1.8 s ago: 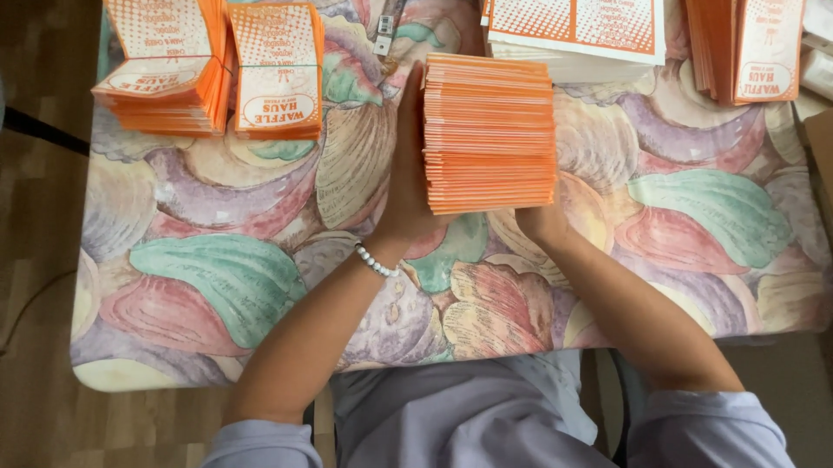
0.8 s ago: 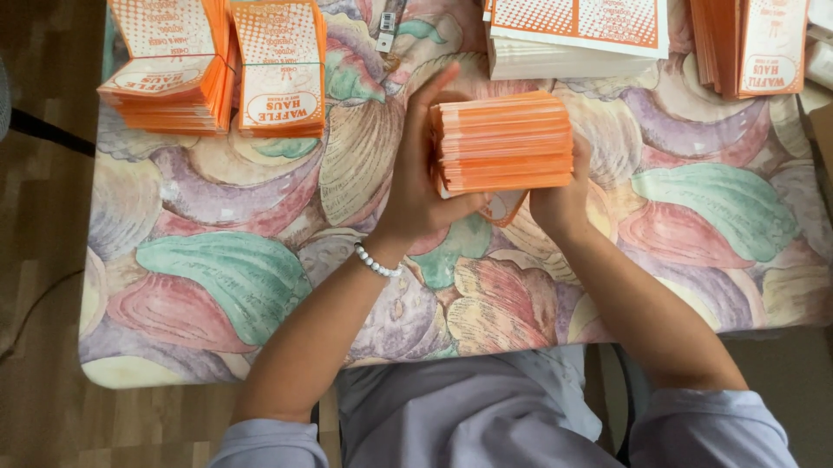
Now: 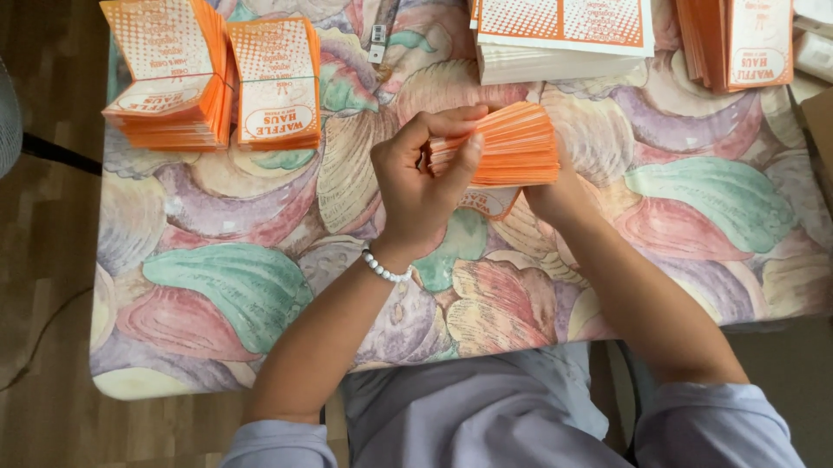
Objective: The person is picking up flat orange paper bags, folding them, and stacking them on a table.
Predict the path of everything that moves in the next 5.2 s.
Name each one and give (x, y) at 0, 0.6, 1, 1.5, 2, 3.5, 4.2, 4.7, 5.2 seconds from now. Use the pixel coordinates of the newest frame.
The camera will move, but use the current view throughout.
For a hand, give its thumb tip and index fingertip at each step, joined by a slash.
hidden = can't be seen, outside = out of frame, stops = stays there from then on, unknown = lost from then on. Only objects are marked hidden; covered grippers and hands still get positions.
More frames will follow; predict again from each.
stack of orange paper bags: (498, 153) (499, 148) (506, 153) (499, 151) (481, 135) (524, 214) (490, 168) (498, 174) (494, 168)
left hand: (487, 134)/(481, 128) (459, 131)/(456, 66) (460, 117)/(485, 86) (439, 110)/(473, 92) (415, 87)/(435, 64) (478, 215)/(476, 166) (448, 189)/(427, 126) (440, 199)/(436, 157) (447, 197)/(429, 159)
right hand: (506, 162)/(529, 120) (510, 169)/(531, 100) (587, 156)/(556, 65) (544, 203)/(554, 64) (505, 144)/(492, 120) (495, 187)/(491, 182) (485, 149)/(483, 143) (609, 163)/(569, 87) (514, 200)/(543, 99)

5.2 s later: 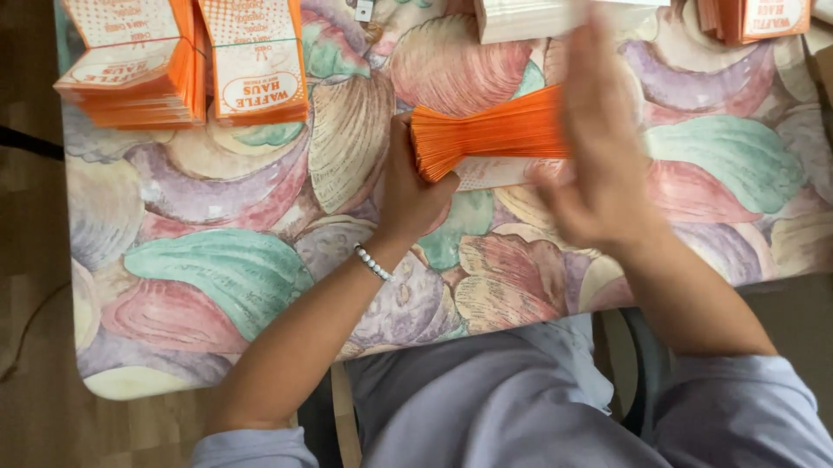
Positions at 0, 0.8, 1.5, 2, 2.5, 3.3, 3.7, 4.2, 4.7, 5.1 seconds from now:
stack of orange paper bags: (501, 139) (502, 138) (500, 139) (500, 144) (503, 148) (514, 165) (523, 176) (507, 184) (495, 164) (481, 135)
left hand: (450, 173)/(430, 132) (447, 178)/(429, 119) (454, 161)/(431, 137) (414, 137)/(438, 98) (470, 176)/(458, 119) (476, 201)/(445, 89) (471, 177)/(469, 159) (462, 183)/(455, 176) (436, 185)/(439, 171) (441, 111)/(441, 110)
right hand: (535, 175)/(574, 56) (656, 88)/(568, 44) (450, 153)/(443, 113) (444, 157)/(446, 124) (464, 151)/(451, 141) (486, 140)/(478, 132) (500, 152)/(491, 148) (507, 149)/(504, 145) (534, 128)/(530, 128) (526, 116)/(520, 139)

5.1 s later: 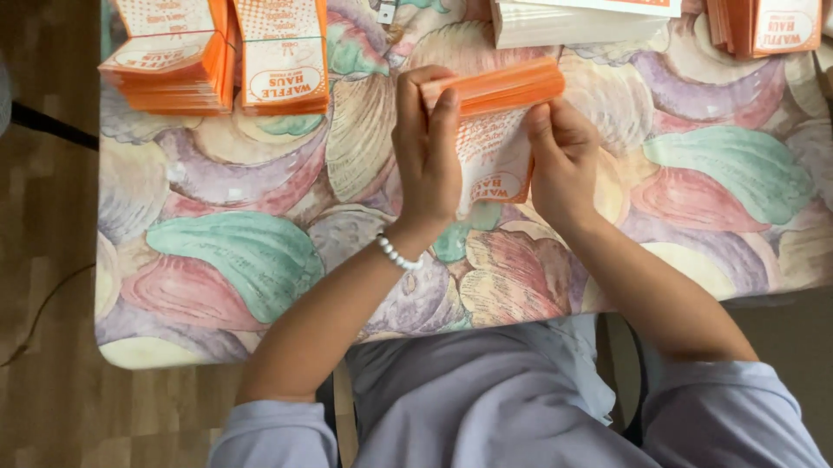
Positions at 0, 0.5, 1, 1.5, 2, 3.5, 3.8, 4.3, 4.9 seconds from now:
stack of orange paper bags: (495, 124) (498, 123) (502, 120) (516, 123) (520, 124) (522, 120) (518, 130) (506, 148) (518, 181)
left hand: (457, 94)/(458, 96) (447, 102)/(448, 137) (470, 91)/(471, 112) (481, 89)/(474, 123) (517, 180)/(483, 101) (499, 82)/(501, 80) (514, 125)/(510, 78) (490, 119)/(495, 97) (501, 131)/(493, 128)
right hand: (539, 109)/(532, 132) (532, 124)/(525, 106) (561, 144)/(623, 60) (577, 185)/(585, 42) (540, 125)/(549, 56) (562, 110)/(583, 34) (532, 115)/(533, 85) (533, 120)/(539, 97) (532, 110)/(531, 91)

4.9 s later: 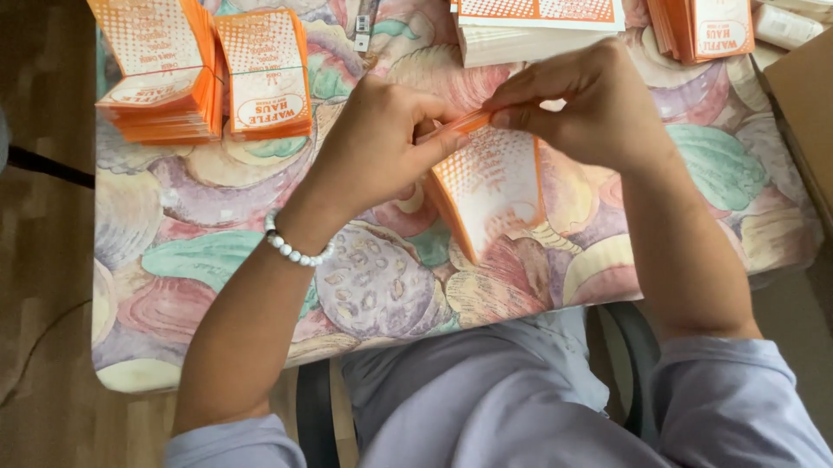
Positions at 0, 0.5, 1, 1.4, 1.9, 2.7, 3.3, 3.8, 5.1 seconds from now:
stack of orange paper bags: (485, 179) (470, 159) (463, 173) (463, 170) (466, 175) (461, 174) (460, 174) (459, 171) (438, 154)
left hand: (465, 135)/(458, 133) (402, 149)/(403, 157) (421, 233)/(449, 118) (418, 223)/(448, 103) (405, 217)/(456, 111) (407, 217)/(450, 114) (404, 214)/(451, 114) (407, 218)/(442, 114) (367, 132)/(342, 135)
right hand: (492, 115)/(490, 99) (477, 161)/(467, 147) (455, 170)/(461, 146) (459, 207)/(459, 112) (485, 232)/(456, 120) (484, 235)/(450, 120) (485, 234)/(452, 121) (482, 229)/(446, 119) (512, 124)/(540, 60)

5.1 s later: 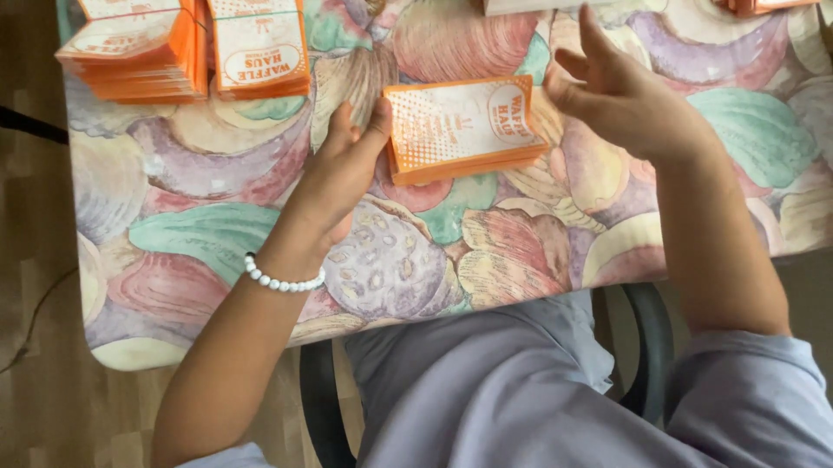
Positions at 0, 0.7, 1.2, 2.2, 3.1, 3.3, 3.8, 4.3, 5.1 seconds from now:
left hand: (384, 101)/(352, 101) (420, 108)/(374, 76) (450, 134)/(437, 87) (447, 149)/(444, 93) (445, 157)/(427, 123) (447, 192)/(425, 124) (419, 200)/(421, 115) (432, 199)/(428, 113) (420, 194)/(445, 78)
right hand: (550, 94)/(586, 14) (552, 87)/(588, 34) (459, 144)/(454, 95) (476, 143)/(458, 104) (446, 157)/(449, 86) (446, 153)/(447, 88) (486, 186)/(458, 65) (495, 183)/(451, 68) (530, 173)/(538, 40)

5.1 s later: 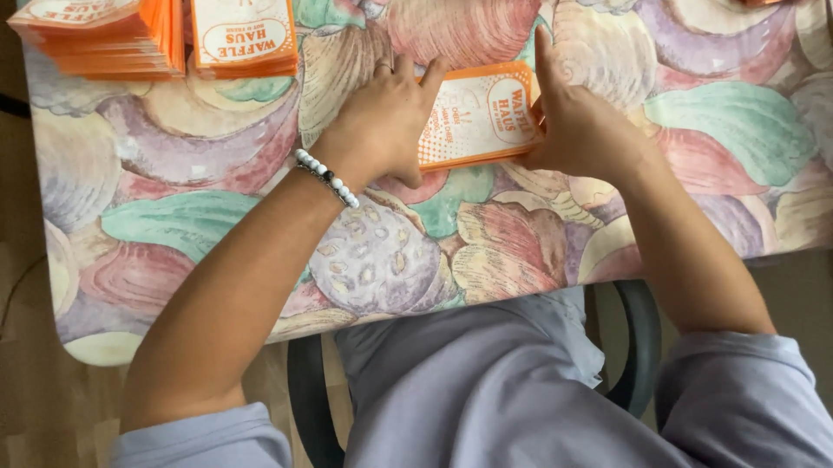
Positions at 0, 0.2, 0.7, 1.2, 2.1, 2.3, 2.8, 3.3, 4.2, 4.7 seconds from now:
left hand: (413, 185)/(441, 62) (420, 188)/(447, 55) (415, 191)/(453, 47) (404, 103)/(368, 85) (417, 189)/(438, 54) (414, 190)/(435, 56) (417, 184)/(428, 49) (426, 189)/(429, 52) (443, 125)/(427, 68) (438, 139)/(428, 81)
right hand: (528, 166)/(541, 24) (525, 166)/(543, 26) (517, 171)/(545, 26) (533, 131)/(567, 43) (472, 178)/(431, 31) (472, 178)/(428, 34) (462, 169)/(434, 19) (432, 127)/(430, 69) (465, 114)/(464, 60) (473, 120)/(468, 64)

